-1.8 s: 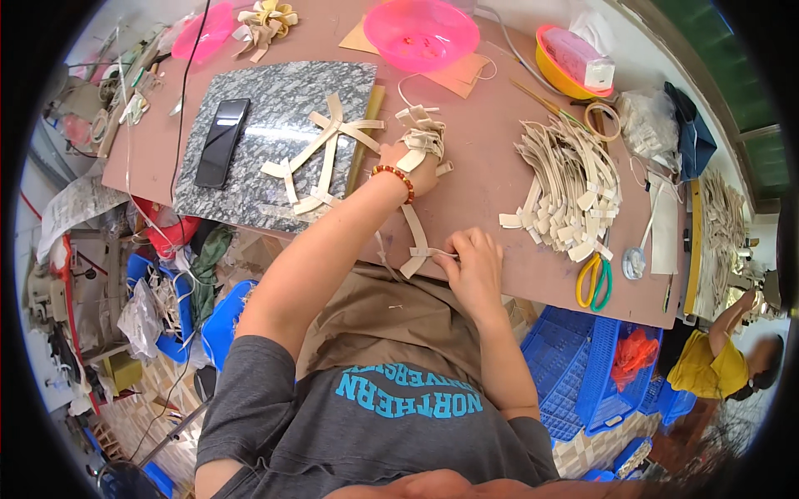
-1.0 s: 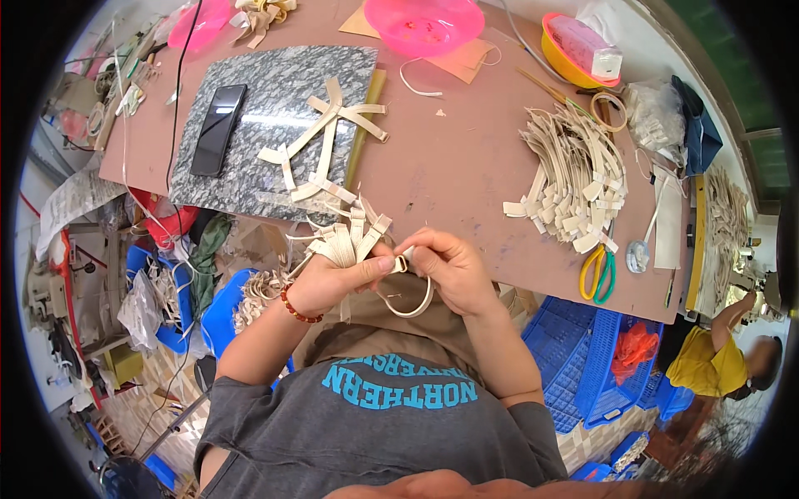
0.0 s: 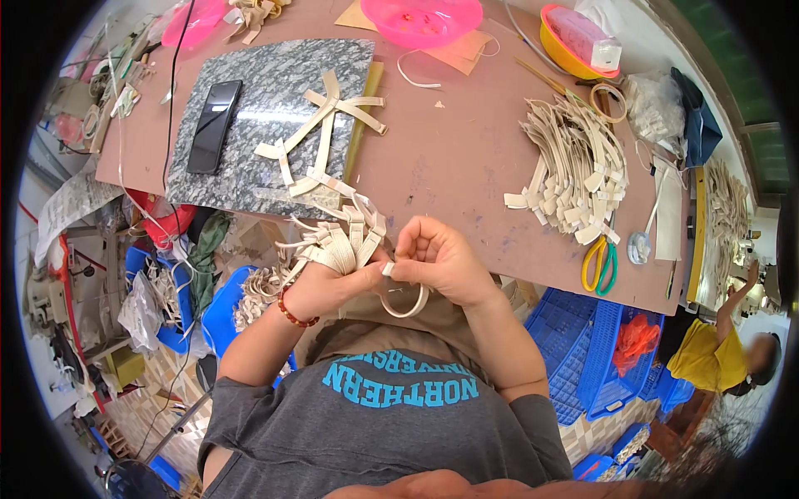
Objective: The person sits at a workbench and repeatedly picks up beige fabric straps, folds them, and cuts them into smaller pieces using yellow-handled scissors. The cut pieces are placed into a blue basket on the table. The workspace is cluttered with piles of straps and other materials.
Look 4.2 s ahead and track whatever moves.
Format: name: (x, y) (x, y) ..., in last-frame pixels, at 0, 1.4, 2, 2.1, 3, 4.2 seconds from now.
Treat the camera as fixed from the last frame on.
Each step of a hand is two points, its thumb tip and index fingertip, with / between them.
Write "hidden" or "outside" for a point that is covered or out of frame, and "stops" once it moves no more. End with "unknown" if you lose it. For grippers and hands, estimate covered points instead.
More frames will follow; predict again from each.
bundle of beige straps: (340, 243) (315, 313) (284, 75) (279, 83) (291, 203) (360, 253)
branched beige strap: (417, 307) (344, 316) hidden hidden hidden hidden
branched beige strap: (305, 130) (305, 130) (312, 129) (337, 105) (397, 250) (416, 333)
left hand: (384, 266)/(384, 269) (350, 371)/(371, 370) (318, 89)/(341, 41) (321, 99)/(347, 55) (313, 216)/(325, 221) (396, 280)/(394, 284)
right hand: (393, 266)/(401, 254) (346, 289)/(354, 273) (374, 132)/(382, 124) (365, 125)/(372, 115) (430, 234)/(429, 222) (415, 288)/(419, 304)

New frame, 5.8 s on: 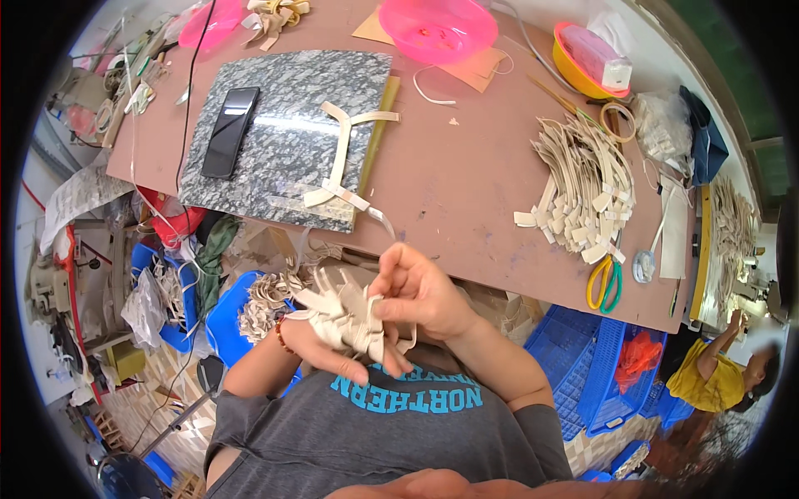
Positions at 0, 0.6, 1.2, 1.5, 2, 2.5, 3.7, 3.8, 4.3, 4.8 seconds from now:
bundle of beige straps: (342, 317) (397, 85) (348, 202) (359, 240) (354, 251) (347, 251) (330, 326) (317, 325) (284, 262) (277, 262)
branched beige strap: (340, 153) (341, 184) (424, 275) (424, 321) (429, 324) (411, 277) (364, 338) (342, 334) hidden hidden
thin translucent ribbon: (383, 222) (383, 222) (383, 222) (383, 222) (383, 222) (383, 222) (383, 222) (383, 222) (363, 212) (340, 268)
left hand: (371, 380)/(392, 370) (392, 102)/(394, 86) (384, 232)/(392, 226) (395, 265)/(399, 269) (394, 282)/(398, 281) (391, 279)/(399, 267) (355, 378)/(390, 358) (336, 372)/(369, 351) (297, 249)/(299, 230) (281, 244)/(287, 228)
right hand: (378, 303)/(386, 270) (354, 197)/(367, 190) (474, 211)/(464, 209) (419, 263)/(417, 254) (408, 277)/(412, 273) (393, 291)/(416, 270) (360, 304)/(369, 301) (348, 302)/(359, 300) (371, 220)/(376, 214) (370, 262)/(375, 263)

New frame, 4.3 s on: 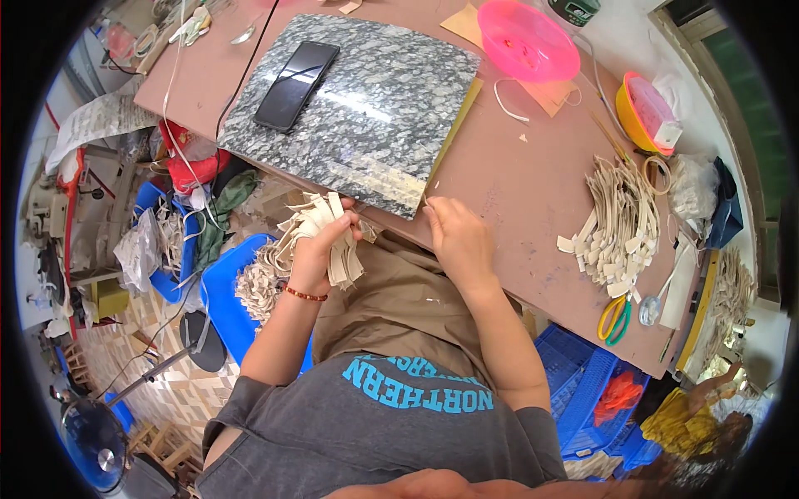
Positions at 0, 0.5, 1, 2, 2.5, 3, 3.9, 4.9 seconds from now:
bundle of beige straps: (327, 235) (325, 233) (312, 257) (330, 297) hidden hidden hidden hidden
thin translucent ribbon: (426, 203) (388, 253) (375, 285) (318, 272) (288, 263) (435, 214) (406, 222) (492, 182)
left hand: (347, 223)/(349, 204) (335, 215)/(342, 200) (342, 287)/(359, 269) (314, 320)/(316, 316) (258, 274)/(266, 276) (355, 212)/(362, 209) (327, 191)/(329, 202) (344, 233)/(342, 225)
right hand: (431, 213)/(436, 208) (419, 254)/(422, 255) (393, 290)/(388, 288) (338, 287)/(329, 261) (292, 263)/(300, 281) (490, 208)/(476, 216) (456, 198)/(441, 211) (592, 315)/(595, 313)

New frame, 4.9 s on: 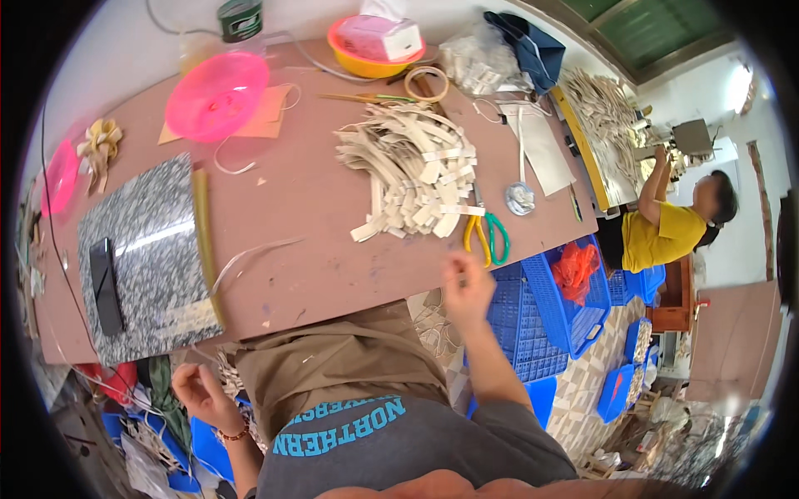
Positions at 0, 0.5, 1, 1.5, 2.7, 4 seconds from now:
yellow and green scissors: (484, 230) (481, 225) (475, 273) (412, 277) (401, 331) (405, 355)
branched beige strap: hidden hidden (371, 183) (355, 282) (314, 267) (297, 277)
left hand: (201, 370)/(194, 366) (419, 146)/(433, 137) (376, 219)/(397, 202) (375, 301)/(379, 292) (354, 280)/(350, 267) (347, 302)/(343, 300)
right hand: (448, 264)/(451, 258) (482, 241)/(495, 239) (447, 286)/(450, 279) (384, 309)/(390, 292) (427, 355)/(390, 357) (404, 376)/(402, 373)

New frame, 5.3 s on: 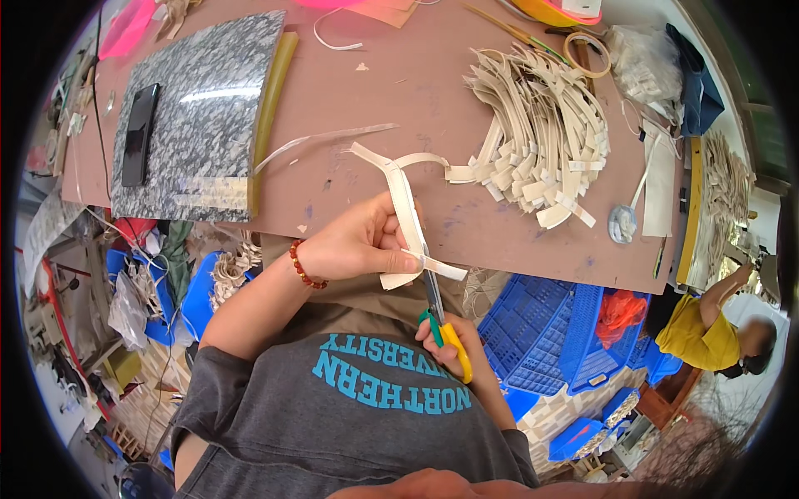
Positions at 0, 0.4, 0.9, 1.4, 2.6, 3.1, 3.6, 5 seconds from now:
branched beige strap: (406, 212) (409, 212) (413, 216) (415, 219) (421, 227) (424, 235) (428, 244) (422, 252)
left hand: (414, 266)/(426, 216) (411, 236)/(419, 217) (420, 249)/(422, 227) (418, 250)/(422, 231) (418, 242)/(422, 222) (414, 230)/(419, 213) (421, 244)/(426, 227) (412, 233)/(424, 215)
right hand: (433, 348)/(429, 344) (445, 344)/(427, 342) (451, 347)/(429, 342) (449, 345)/(424, 338) (445, 339)/(420, 333) (438, 336)/(417, 329) (450, 339)/(418, 328) (426, 331)/(421, 329)

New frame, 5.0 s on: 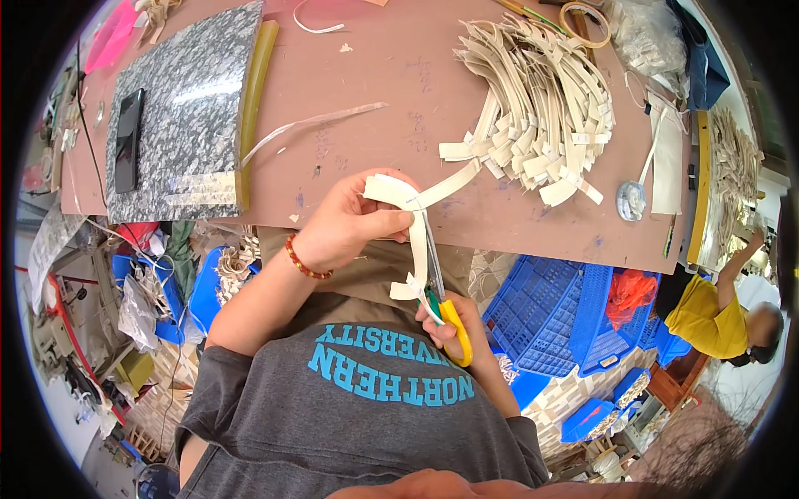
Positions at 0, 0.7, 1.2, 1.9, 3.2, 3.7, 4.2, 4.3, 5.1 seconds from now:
branched beige strap: (418, 237) (402, 256) (401, 261) (417, 246) (408, 243) (412, 248) (411, 253) (408, 255) (422, 244)
left hand: (407, 216)/(418, 197) (394, 237)/(394, 239) (401, 248)/(394, 248) (408, 226)/(415, 208) (408, 237)/(395, 246) (409, 244)/(396, 253) (409, 253)/(395, 260) (408, 258)/(393, 262) (423, 229)/(406, 186)
right hand: (427, 319)/(423, 316) (414, 337)/(439, 311) (421, 345)/(439, 316) (424, 326)/(447, 312) (409, 337)/(438, 301) (407, 339)/(441, 298) (411, 333)/(447, 306) (414, 336)/(448, 308) (461, 334)/(424, 305)

